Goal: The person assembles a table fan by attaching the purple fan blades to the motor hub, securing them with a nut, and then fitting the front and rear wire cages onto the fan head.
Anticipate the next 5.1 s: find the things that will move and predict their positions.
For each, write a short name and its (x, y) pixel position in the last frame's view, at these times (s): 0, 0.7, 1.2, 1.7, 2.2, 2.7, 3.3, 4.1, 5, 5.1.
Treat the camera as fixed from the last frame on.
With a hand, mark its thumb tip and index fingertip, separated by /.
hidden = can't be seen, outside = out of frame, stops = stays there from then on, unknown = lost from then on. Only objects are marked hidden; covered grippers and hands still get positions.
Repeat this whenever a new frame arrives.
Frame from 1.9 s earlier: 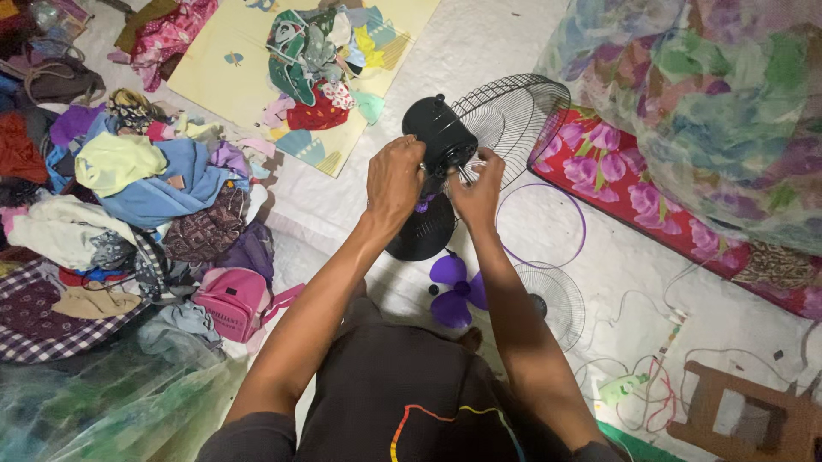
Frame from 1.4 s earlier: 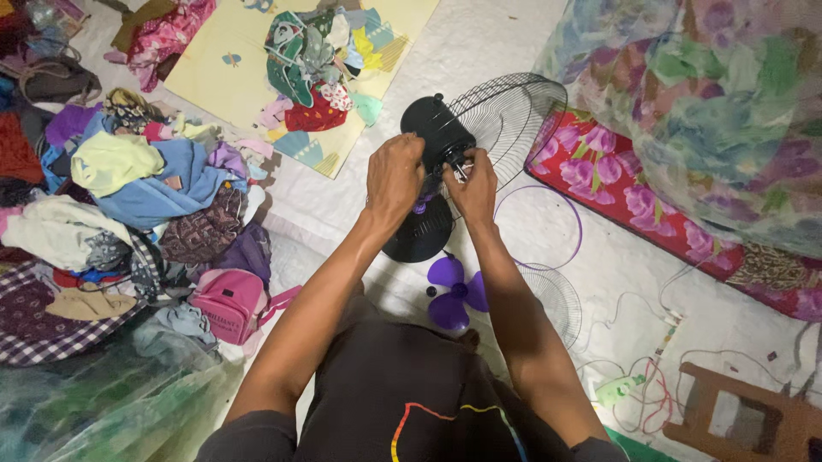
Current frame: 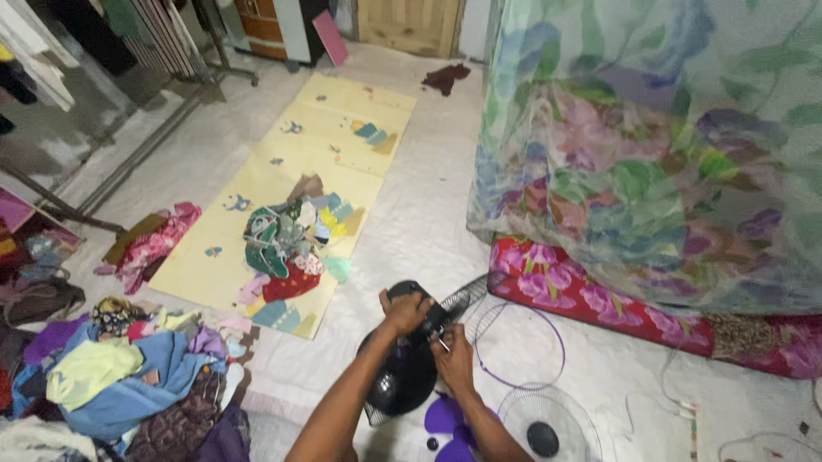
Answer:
purple three-blade propeller: (455, 430) (455, 430) (455, 430) (455, 430) (455, 430) (455, 430) (455, 430) (455, 430) (480, 457) (484, 453)
left hand: (431, 300)/(419, 306) (396, 302)/(382, 314) (385, 350)/(372, 339) (377, 372)/(366, 363) outside outside outside outside outside outside
right hand: (436, 338)/(446, 331) (429, 338)/(438, 338) (479, 434)/(476, 435) outside outside outside outside outside outside outside

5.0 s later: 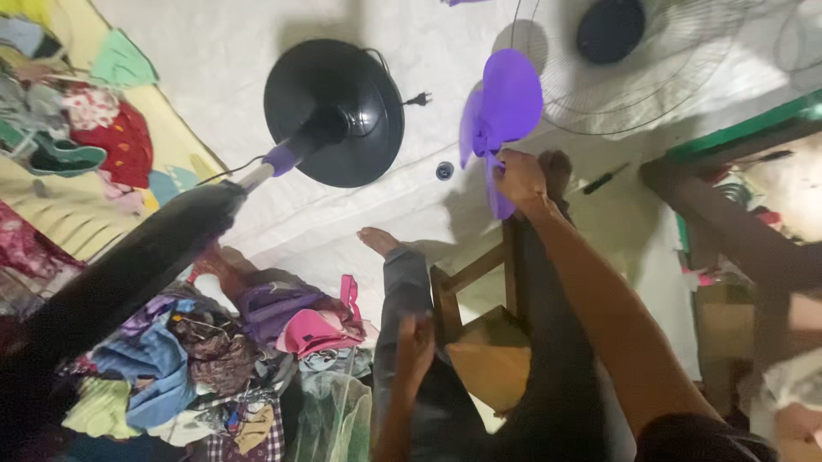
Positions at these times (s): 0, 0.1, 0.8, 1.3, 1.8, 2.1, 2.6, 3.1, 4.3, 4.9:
black stand fan with rear wire cage: (193, 221) (193, 221) (193, 221) (193, 221) (193, 221) (193, 221) (183, 200) (174, 199) (166, 195) (161, 198)
purple three-blade propeller: (495, 128) (495, 124) (445, 301) (363, 347) (346, 272) (285, 267) (295, 236) (311, 195) (293, 226) (278, 241)
left hand: (428, 319)/(425, 330) (433, 304)/(423, 305) (369, 376)/(411, 395) outside outside outside outside outside outside outside
right hand: (495, 168)/(498, 159) (501, 172)/(500, 163) outside/(519, 456) outside (315, 426)/(322, 404) (256, 406)/(209, 369) (251, 381)/(239, 328) (274, 340)/(278, 295) (249, 391)/(211, 342) (252, 382)/(165, 396)

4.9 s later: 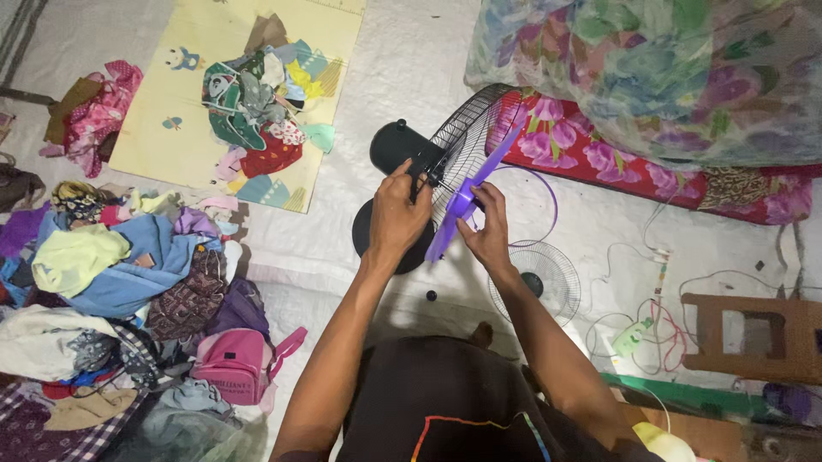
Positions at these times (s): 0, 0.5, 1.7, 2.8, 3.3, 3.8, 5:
purple three-blade propeller: (466, 199) (457, 199) (442, 193) (431, 190) (429, 193) (426, 193) (420, 196)
left hand: (427, 183)/(415, 196) (418, 196)/(413, 174) (401, 192)/(380, 205) (370, 178)/(347, 190) (365, 178)/(339, 188) (357, 178)/(333, 192) (355, 184)/(327, 194)
right hand: (455, 220)/(473, 188) (453, 220)/(460, 199) (481, 194)/(466, 210) (446, 195)/(474, 179) (456, 212)/(478, 195) (416, 208)/(443, 182) (413, 242)/(410, 254)

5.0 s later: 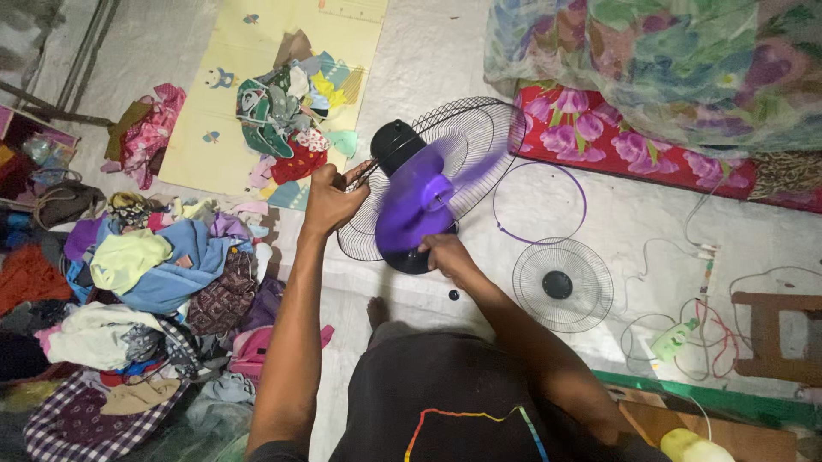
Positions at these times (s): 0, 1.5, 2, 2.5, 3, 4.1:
black stand fan with rear wire cage: (403, 150) (407, 149) (406, 154) (405, 156) (404, 145) (419, 124)
purple three-blade propeller: (432, 193) (434, 192) (434, 194) (432, 198) (427, 179) (428, 170)
left hand: (365, 180)/(339, 190) (365, 183)/(341, 188) (369, 183)/(345, 189) (370, 183)/(346, 191) (401, 162)/(388, 154) (421, 107)/(397, 115)
right hand: (425, 237)/(423, 250) (464, 200)/(456, 218) (462, 211)/(462, 211) (425, 217)/(447, 185) (428, 207)/(442, 175) (470, 194)/(462, 206)

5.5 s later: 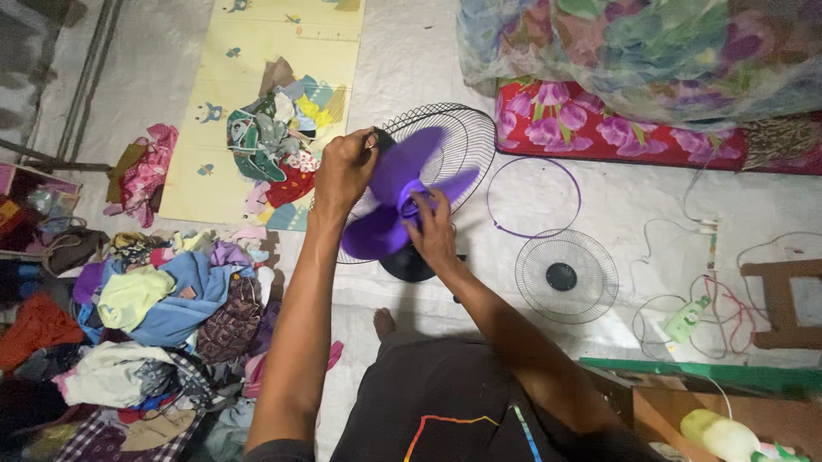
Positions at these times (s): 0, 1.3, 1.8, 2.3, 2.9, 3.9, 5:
left hand: (375, 147)/(371, 129) (380, 151)/(376, 133) (376, 153)/(369, 133) (375, 154)/(368, 135) (375, 157)/(369, 137) (375, 159)/(370, 144) (384, 149)/(372, 160)
right hand: (405, 224)/(414, 192) (435, 223)/(425, 239) (435, 213)/(451, 199) (401, 224)/(424, 189) (402, 220)/(425, 189) (444, 206)/(436, 221) (420, 225)/(434, 208)

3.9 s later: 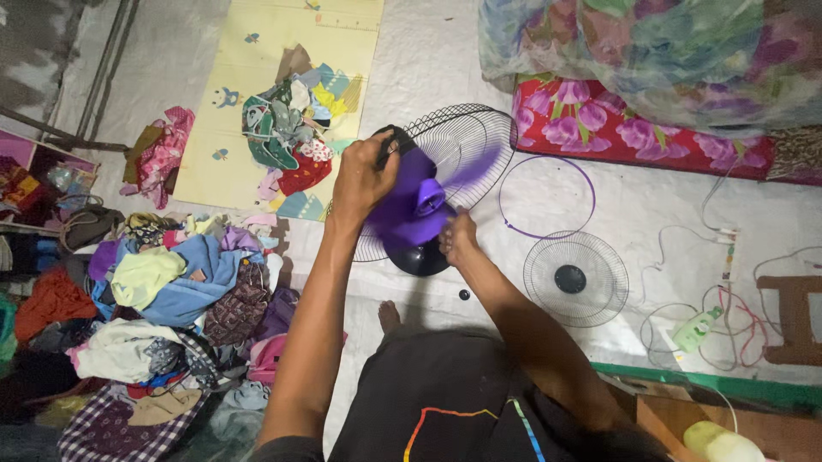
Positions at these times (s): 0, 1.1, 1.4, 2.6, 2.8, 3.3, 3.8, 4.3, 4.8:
black stand fan with rear wire cage: (403, 146) (409, 152) (398, 144) (479, 176) stops
purple three-blade propeller: (428, 198) (434, 194) (432, 193) (439, 182) stops
small black blade nut: (464, 295) (464, 295) (464, 295) (464, 295) (464, 295) (464, 295) (457, 310) (476, 295) (444, 231)
left hand: (393, 153)/(389, 138) (403, 144)/(391, 154) (400, 142)/(388, 151) (446, 218)/(438, 217) (433, 286)/(421, 295) (415, 350)/(408, 344) (433, 334)/(421, 340) (453, 326)/(450, 329) (411, 223)/(404, 228)
right hand: (460, 203)/(450, 218) (436, 221)/(450, 205) (421, 218)/(448, 190) (509, 283)/(524, 273) (500, 306)/(513, 297) (470, 318)/(478, 305) (459, 307)/(458, 302) (475, 292)/(490, 278) (438, 233)/(459, 208)

